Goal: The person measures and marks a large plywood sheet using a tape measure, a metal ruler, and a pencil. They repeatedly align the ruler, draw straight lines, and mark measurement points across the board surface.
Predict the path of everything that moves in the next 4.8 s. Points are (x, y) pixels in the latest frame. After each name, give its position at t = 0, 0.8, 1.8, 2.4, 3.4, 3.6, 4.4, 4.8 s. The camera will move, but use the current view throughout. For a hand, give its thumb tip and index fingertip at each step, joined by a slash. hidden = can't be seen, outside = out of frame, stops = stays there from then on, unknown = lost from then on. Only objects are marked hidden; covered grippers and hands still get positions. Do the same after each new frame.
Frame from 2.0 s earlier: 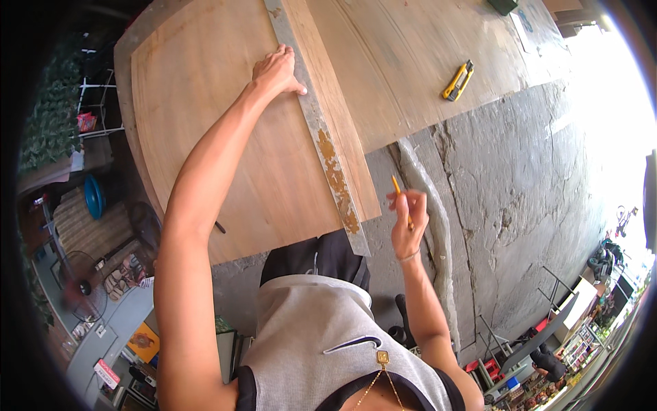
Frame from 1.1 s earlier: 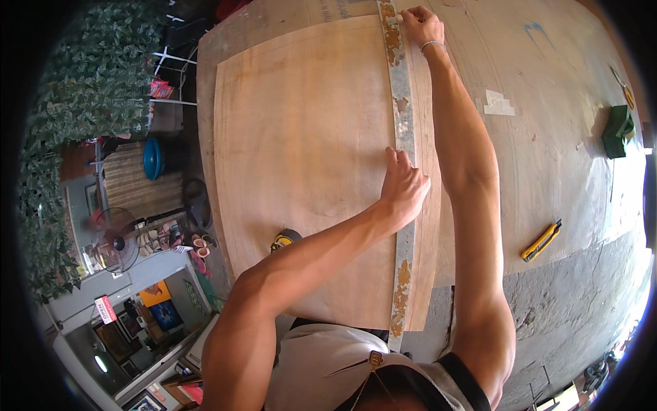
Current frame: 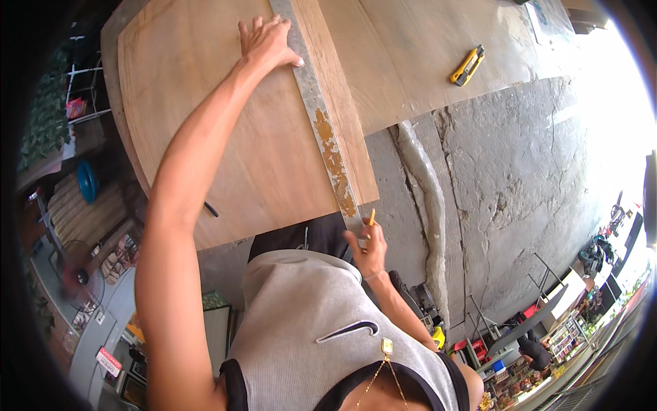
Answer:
plywood sheet: (231, 92) (231, 92) (229, 101) (228, 119) (237, 83) stops
long metal ruler: (307, 82) (407, 7) (402, 10) stops
yellow pencil: (371, 223) (454, 151) (422, 53) (467, 63) (462, 26) (410, 97) (406, 97) (389, 85)
yellow and black tape measure: hidden (302, 127) (409, 76) (439, 71) (446, 29) (402, 82) (252, 137) (246, 132)
left hand: (297, 64)/(284, 27) (323, 135)/(298, 103) (262, 232)/(270, 218) (158, 249)/(170, 242) (276, 125)/(247, 111) (392, 109)/(372, 67) (267, 151)/(257, 131) (262, 132)/(240, 124)
right hand: (348, 234)/(363, 233) (436, 154)/(449, 159) (406, 89)/(412, 74) (426, 73)/(453, 63) (439, 39)/(458, 29) (401, 105)/(400, 95) (380, 109)/(397, 108) (377, 89)/(385, 92)

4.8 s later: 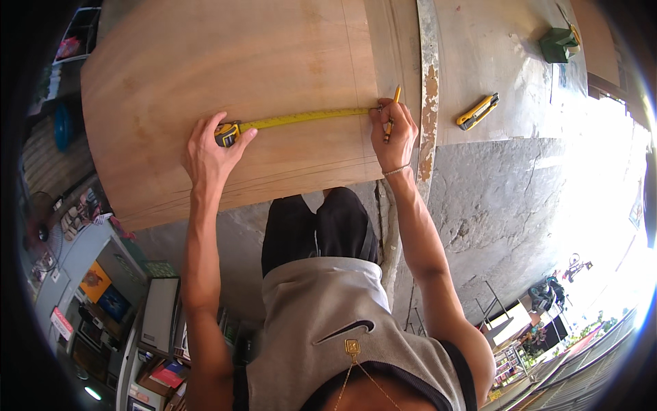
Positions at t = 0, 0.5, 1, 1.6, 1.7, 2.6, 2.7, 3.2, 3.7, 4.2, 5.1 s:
yellow pencil: (392, 113) (408, 108) (394, 133) (395, 141) (394, 140) (388, 143) (388, 142) (386, 142) (406, 136) (410, 63) outside
yellow and black tape measure: (228, 134) (250, 128) (250, 137) (246, 141) (245, 143) (241, 147) (241, 147) (240, 149) (227, 143) outside (218, 14)
left hand: (245, 130)/(223, 115) (265, 124)/(260, 116) (264, 127)/(258, 124) (262, 130)/(256, 124) (261, 130)/(255, 124) (262, 131)/(255, 125) (262, 131)/(256, 124) (261, 132)/(256, 125) (248, 138)/(250, 128) outside (229, 8)/(233, 0)
right hand: (378, 112)/(386, 119) (413, 105)/(398, 108) (366, 120)/(373, 118) (364, 122)/(377, 128) (365, 122)/(379, 129) (364, 121)/(377, 132) (364, 121)/(378, 132) (363, 121)/(377, 132) (380, 122)/(390, 127) (383, 43)/(395, 49) outside

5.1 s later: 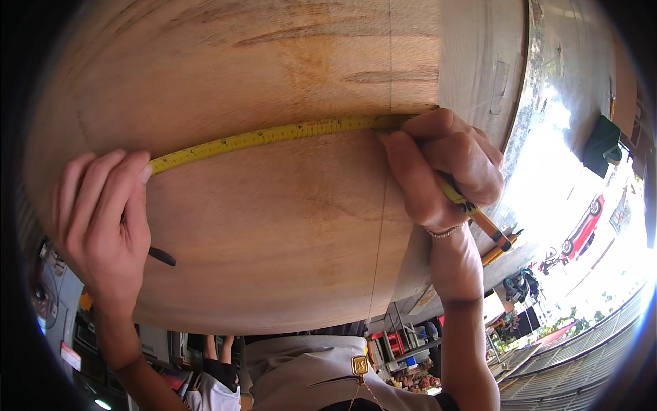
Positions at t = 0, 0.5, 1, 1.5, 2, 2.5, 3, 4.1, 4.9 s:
long metal ruler: (531, 103) (531, 103) (531, 103) (531, 103) (461, 169) (332, 224) (324, 229) (335, 254) (340, 258)
yellow pencil: (452, 192) (452, 198) (452, 198) (487, 259) (418, 302) (351, 327) stops
yellow and black tape measure: (123, 185) (121, 190) (120, 195) (120, 198) (143, 277) stops
left hand: (134, 170)/(132, 158) (135, 170)/(134, 155) (134, 165)/(133, 154) (138, 162)/(122, 146) (156, 208)/(138, 168) (345, 100)/(258, 1) (306, 67)/(247, 10) (317, 88)/(260, 30) (325, 118)/(289, 37)
right hand: (400, 141)/(421, 164) (400, 142)/(429, 172) (400, 139)/(427, 168) (494, 238)/(461, 233) (407, 288)/(417, 300) (335, 312)/(351, 324) stops

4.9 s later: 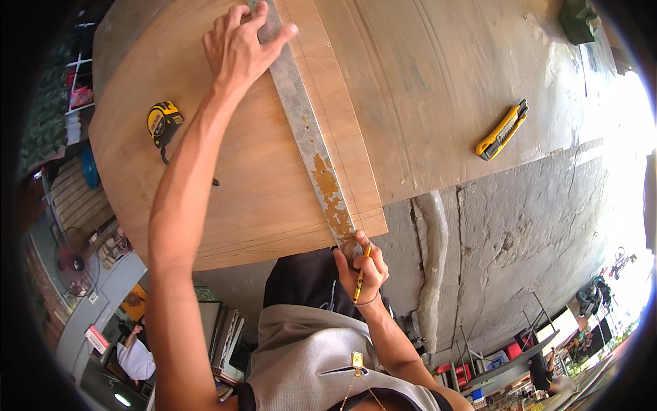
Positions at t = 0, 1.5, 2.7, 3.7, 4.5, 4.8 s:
plywood sheet: (236, 128) (236, 128) (204, 138) (176, 167) (218, 140) (218, 140)
long metal ruler: (298, 108) (303, 101) (439, 80) stops
yellow pencil: (362, 272) (386, 241) (395, 215) (332, 202) (312, 228) (371, 172)
yellow and black tape measure: (163, 121) (163, 121) (264, 292) (133, 241) (246, 241) (303, 196)
left hand: (288, 40)/(258, 8) (292, 92)/(278, 29) (252, 269)/(268, 253) (123, 226)/(136, 226) (277, 216)/(246, 196) (315, 192)/(313, 168)
right hand: (339, 251)/(356, 263) (365, 223)/(370, 228) (382, 197)/(396, 206) (308, 189)/(328, 193) (279, 224)/(303, 229) (338, 169)/(352, 169)

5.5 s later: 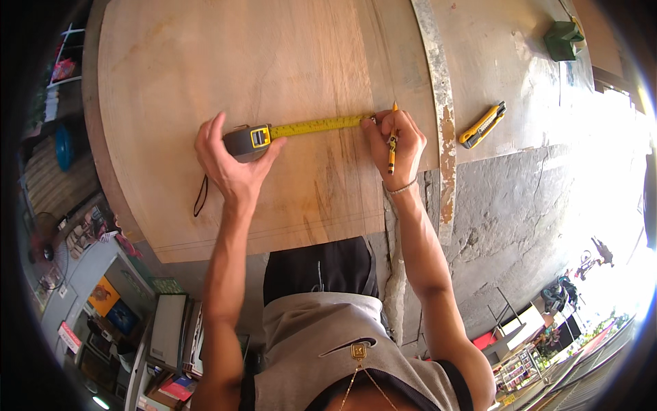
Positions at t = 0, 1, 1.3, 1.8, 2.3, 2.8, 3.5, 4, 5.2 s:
yellow pencil: (393, 139) (384, 153) (383, 153) (384, 153) (382, 152) (383, 152) (398, 136) (383, 10) outside
yellow and black tape measure: (247, 142) (240, 155) (240, 155) (238, 156) (238, 157) (239, 156) (247, 146) outside outside
left hand: (281, 138)/(232, 114) (274, 146)/(212, 144) (273, 145)/(212, 143) (272, 146)/(212, 143) (272, 147)/(212, 142) (273, 145)/(213, 142) (275, 146)/(218, 144) (261, 4)/(203, 0) outside
right hand: (370, 122)/(388, 133) (361, 138)/(377, 146) (359, 138)/(375, 146) (359, 137)/(374, 147) (358, 137)/(379, 144) (358, 136)/(365, 142) (364, 129)/(380, 127) outside outside

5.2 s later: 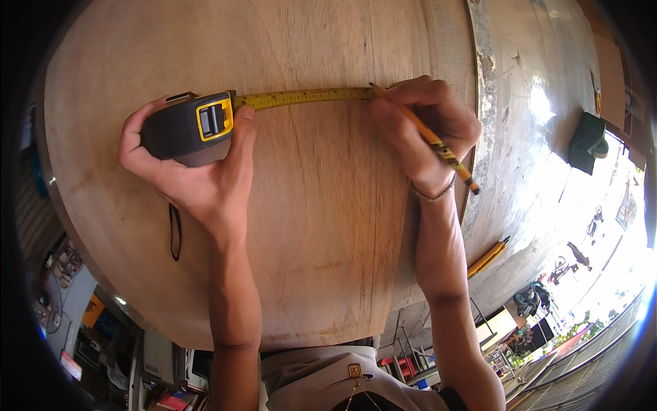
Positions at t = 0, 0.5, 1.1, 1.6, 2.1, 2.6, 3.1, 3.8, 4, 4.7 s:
long metal ruler: (485, 113) (485, 113) (485, 113) (485, 113) (485, 113) (382, 220) (307, 188) (322, 232) (303, 199) (304, 201)
yellow pencil: (426, 137) (431, 148) (425, 152) (425, 148) (447, 309) (386, 343) (351, 344) stops
yellow and black tape measure: (190, 126) (186, 132) (186, 132) (184, 130) (256, 209) (207, 280) stops
left hand: (246, 107)/(155, 103) (248, 112)/(150, 110) (243, 110)/(149, 108) (245, 109)/(146, 107) (305, 180)/(195, 139) (263, 222)/(164, 148) (339, 126)/(290, 78) unknown
right hand: (384, 98)/(401, 108) (385, 109)/(404, 129) (378, 117)/(398, 137) (384, 104)/(408, 129) (432, 289)/(447, 298) (374, 329)/(385, 338) (338, 331)/(351, 342) stops

